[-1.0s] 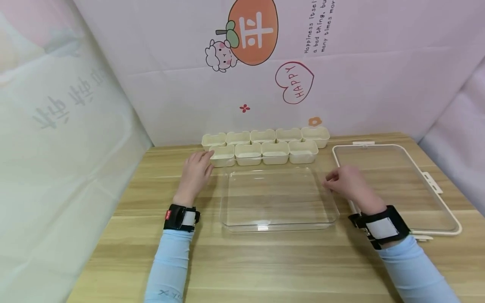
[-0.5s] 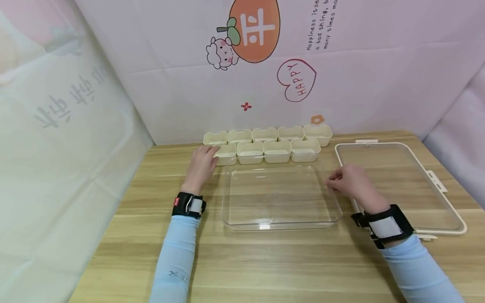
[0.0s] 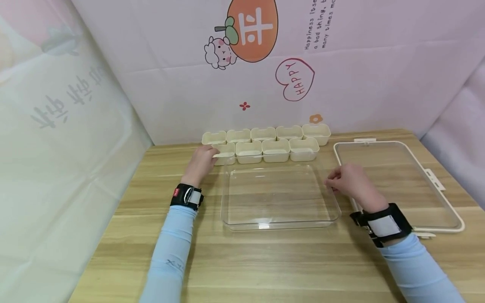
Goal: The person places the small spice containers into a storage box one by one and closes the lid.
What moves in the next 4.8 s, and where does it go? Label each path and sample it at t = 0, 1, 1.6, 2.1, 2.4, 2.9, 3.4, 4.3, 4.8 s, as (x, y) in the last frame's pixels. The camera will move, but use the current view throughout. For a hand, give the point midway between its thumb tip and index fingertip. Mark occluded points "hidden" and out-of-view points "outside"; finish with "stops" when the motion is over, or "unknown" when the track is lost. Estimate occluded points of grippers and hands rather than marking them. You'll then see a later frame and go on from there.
small cream plastic spice container: (224, 154) (224, 154) (223, 154) (219, 149) (218, 145) (227, 145) (236, 153) (249, 164) (253, 168)
left hand: (223, 156) (224, 157) (222, 157) (216, 153) (216, 151) (224, 155) (229, 161) (239, 164) (245, 168)

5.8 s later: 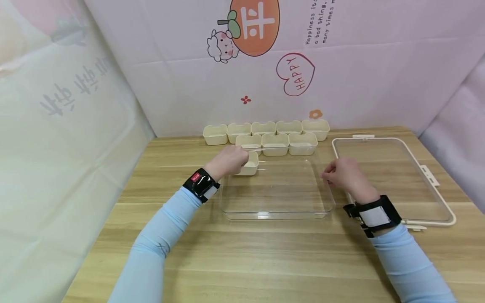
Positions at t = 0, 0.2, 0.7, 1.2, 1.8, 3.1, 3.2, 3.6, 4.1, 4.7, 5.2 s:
left hand: (241, 162) (240, 163) (238, 163) (236, 164) (235, 165) (244, 157) (244, 151) (245, 141) (244, 142) (241, 147) (240, 144)

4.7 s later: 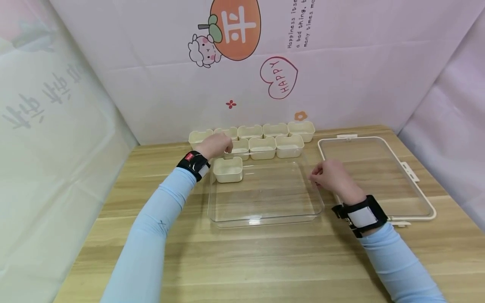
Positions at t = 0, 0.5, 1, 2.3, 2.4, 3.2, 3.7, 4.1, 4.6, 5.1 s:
small cream plastic spice container: (237, 149) (237, 149) (237, 149) (234, 143) (235, 142) (244, 140) (253, 143) (259, 147) (264, 151) (264, 156)
left hand: (228, 152) (226, 149) (225, 149) (224, 145) (225, 145) (232, 144) (237, 145) (243, 149) (250, 155) (250, 159)

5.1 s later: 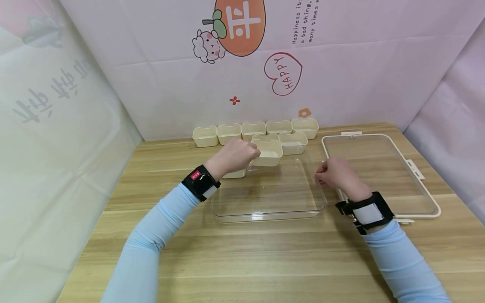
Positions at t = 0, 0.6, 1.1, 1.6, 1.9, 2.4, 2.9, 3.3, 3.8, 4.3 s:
small cream plastic spice container: (268, 152) (265, 157) (263, 160) stops
left hand: (254, 155) (254, 161) (252, 162) (250, 162) (251, 162) (251, 161) (250, 160) (251, 160) (254, 165) (255, 166)

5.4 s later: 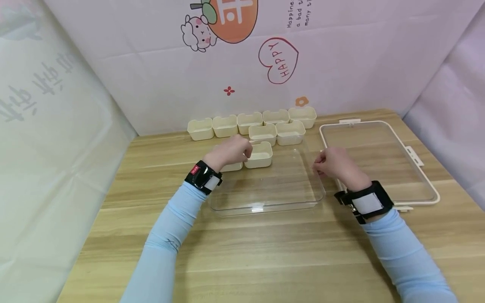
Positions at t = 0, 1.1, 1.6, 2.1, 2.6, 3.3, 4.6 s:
left hand: (252, 159) (256, 133) (257, 130) (255, 130) (256, 137) (254, 133) (255, 126)

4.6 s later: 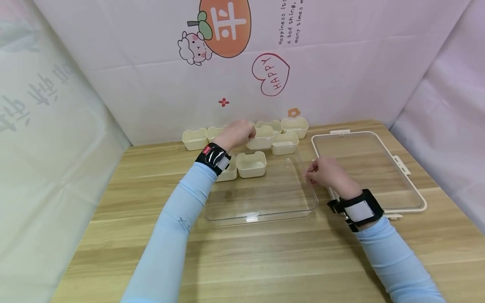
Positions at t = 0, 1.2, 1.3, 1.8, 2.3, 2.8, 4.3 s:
small cream plastic spice container: (261, 137) (277, 137) (279, 137) (282, 144) (284, 148) (286, 152) (283, 158)
left hand: (249, 135) (263, 140) (263, 140) (266, 145) (268, 150) (271, 154) (271, 159)

